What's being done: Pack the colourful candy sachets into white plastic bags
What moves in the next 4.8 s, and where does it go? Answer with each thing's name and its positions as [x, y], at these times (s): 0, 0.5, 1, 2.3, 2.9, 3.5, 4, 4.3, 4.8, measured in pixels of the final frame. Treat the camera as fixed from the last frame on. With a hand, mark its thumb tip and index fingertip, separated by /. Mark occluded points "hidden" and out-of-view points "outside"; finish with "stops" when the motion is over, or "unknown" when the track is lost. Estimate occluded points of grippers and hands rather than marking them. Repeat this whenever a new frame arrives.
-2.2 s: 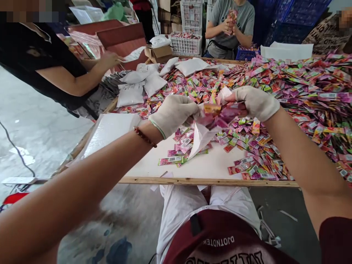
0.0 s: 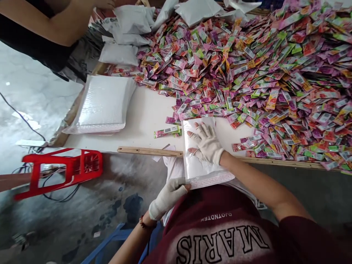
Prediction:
white bubble mailer bag: [203, 152] [206, 148] [205, 150] outside [137, 20] stops
bunch of colourful candy sachets: hidden hidden hidden hidden hidden [230, 119] [211, 126] [238, 114] [234, 118]
handful of pink and purple candy sachets: hidden hidden hidden hidden hidden hidden [179, 114] [192, 115] [212, 118]
left hand: [194, 185]/[190, 193] [189, 174]/[188, 183] [178, 173]/[185, 166] [141, 35]/[162, 47] [198, 142]/[196, 128] [176, 131]/[180, 129] [179, 117]/[177, 118] [193, 120]/[192, 118] [211, 123]/[210, 122]
right hand: [188, 149]/[187, 131] [201, 191]/[201, 194] [241, 168]/[229, 164] [224, 129]/[220, 121] [224, 135]/[225, 126] [229, 124]/[227, 119] [213, 129]/[208, 123] [234, 118]/[233, 117] [230, 122]/[230, 122]

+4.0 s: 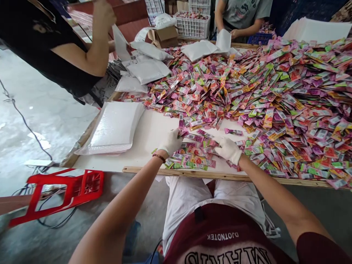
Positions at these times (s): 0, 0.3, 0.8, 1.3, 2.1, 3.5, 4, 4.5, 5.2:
bunch of colourful candy sachets: [213, 144] [238, 132] [234, 136] [235, 139] [245, 161] [258, 148] [247, 154] [273, 148] [235, 136]
handful of pink and purple candy sachets: [183, 133] [195, 135] [214, 137] [205, 150] [203, 149] [226, 141] [235, 144] [232, 134] [236, 151]
left hand: [183, 137]/[181, 138] [196, 140]/[195, 137] [213, 141]/[212, 140] [204, 157]/[204, 152] [196, 154]/[200, 145] [226, 145]/[228, 144] [229, 145]/[235, 144] [229, 139]/[230, 136] [228, 150]/[236, 144]
right hand: [215, 147]/[210, 142] [234, 137]/[233, 136] [231, 141]/[231, 140] [233, 145]/[232, 137] [250, 168]/[245, 157] [260, 154]/[260, 152] [249, 160]/[245, 153] [267, 148]/[267, 148] [238, 142]/[235, 137]

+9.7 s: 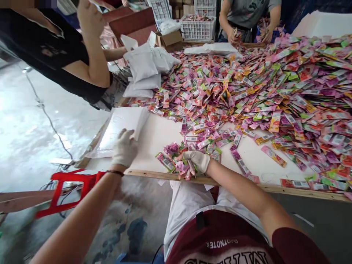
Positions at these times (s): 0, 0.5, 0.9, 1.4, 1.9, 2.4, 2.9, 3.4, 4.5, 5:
white bubble mailer bag: [121, 129] [123, 130] [191, 135] [188, 144] [182, 146] [182, 144] [180, 143] [183, 142] [222, 169] [217, 166]
bunch of colourful candy sachets: [186, 164] [207, 161] [225, 159] [210, 157] [205, 161] [212, 159] [212, 159] [227, 128] [225, 176] hidden
left hand: [136, 140]/[136, 133] [112, 149]/[113, 147] [190, 161]/[193, 155] [201, 155]/[203, 157] [197, 153]/[200, 155] [208, 161]/[210, 158] [206, 157]/[207, 161] [213, 128]/[206, 133] [215, 157]/[213, 159] [219, 204]/[214, 215]

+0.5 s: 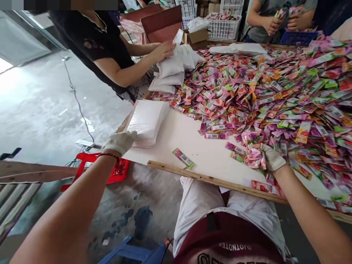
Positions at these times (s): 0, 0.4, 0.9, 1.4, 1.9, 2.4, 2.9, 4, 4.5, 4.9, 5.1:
white bubble mailer bag: [146, 121] [211, 134] [208, 143] [203, 144] [202, 142] [201, 141] [211, 141] [252, 172] [237, 169] [240, 166] [247, 175]
bunch of colourful candy sachets: [228, 163] [248, 163] [228, 159] [223, 162] [229, 161] [231, 162] [260, 132] [254, 181] hidden hidden hidden
left hand: [135, 138]/[135, 136] [207, 160]/[210, 155] [219, 155]/[221, 158] [217, 153]/[219, 155] [227, 162]/[228, 160] [226, 158]/[227, 162] [245, 130]/[235, 135] [245, 160]/[242, 162] [237, 208]/[231, 219] [243, 212]/[236, 224] [238, 210]/[232, 222]

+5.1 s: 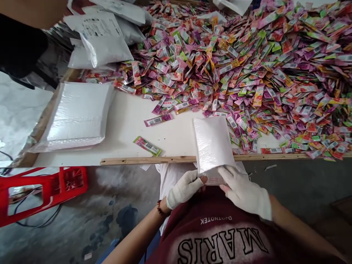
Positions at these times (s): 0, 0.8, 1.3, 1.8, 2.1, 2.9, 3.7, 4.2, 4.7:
white bubble mailer bag: [213, 146] [215, 145] [215, 148] [208, 150] [208, 146] [205, 142] [117, 7] stops
left hand: [208, 179]/[205, 190] [197, 172]/[196, 179] [202, 171]/[197, 182] [183, 170]/[182, 176] [189, 171]/[201, 168] [197, 150]/[193, 143] [186, 125]/[174, 113] [181, 121]/[173, 113] [198, 142]/[192, 125]
right hand: [223, 182]/[214, 174] [200, 183]/[199, 183] [232, 178]/[227, 177] [269, 174]/[264, 170] [230, 170]/[219, 167] [220, 153]/[222, 133] [251, 102]/[251, 84] [242, 101]/[244, 87] [242, 135]/[242, 124]

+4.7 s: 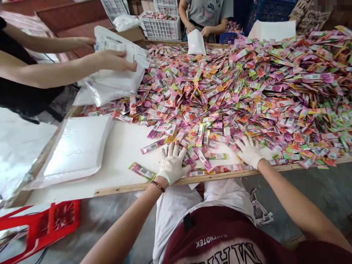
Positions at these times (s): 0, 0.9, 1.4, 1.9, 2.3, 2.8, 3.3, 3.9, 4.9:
handful of colourful candy sachets: hidden [219, 144] [209, 148] [197, 136] [195, 129] [192, 131] [183, 135] [180, 131] [173, 134]
handful of pink and purple candy sachets: hidden [182, 127] [183, 157] [173, 133] [166, 132] [156, 131] [147, 173] [152, 143] [146, 134]
left hand: [192, 164]/[186, 147] [183, 133]/[183, 127] [179, 158]/[182, 156] [177, 131]/[171, 132] unknown
right hand: [235, 151]/[234, 140] [224, 146]/[219, 142] [209, 152]/[208, 149] [203, 139]/[194, 135] [198, 134]/[192, 128] [190, 137]/[188, 133] [188, 139]/[184, 132] [179, 137]/[178, 129] [178, 141]/[172, 130]

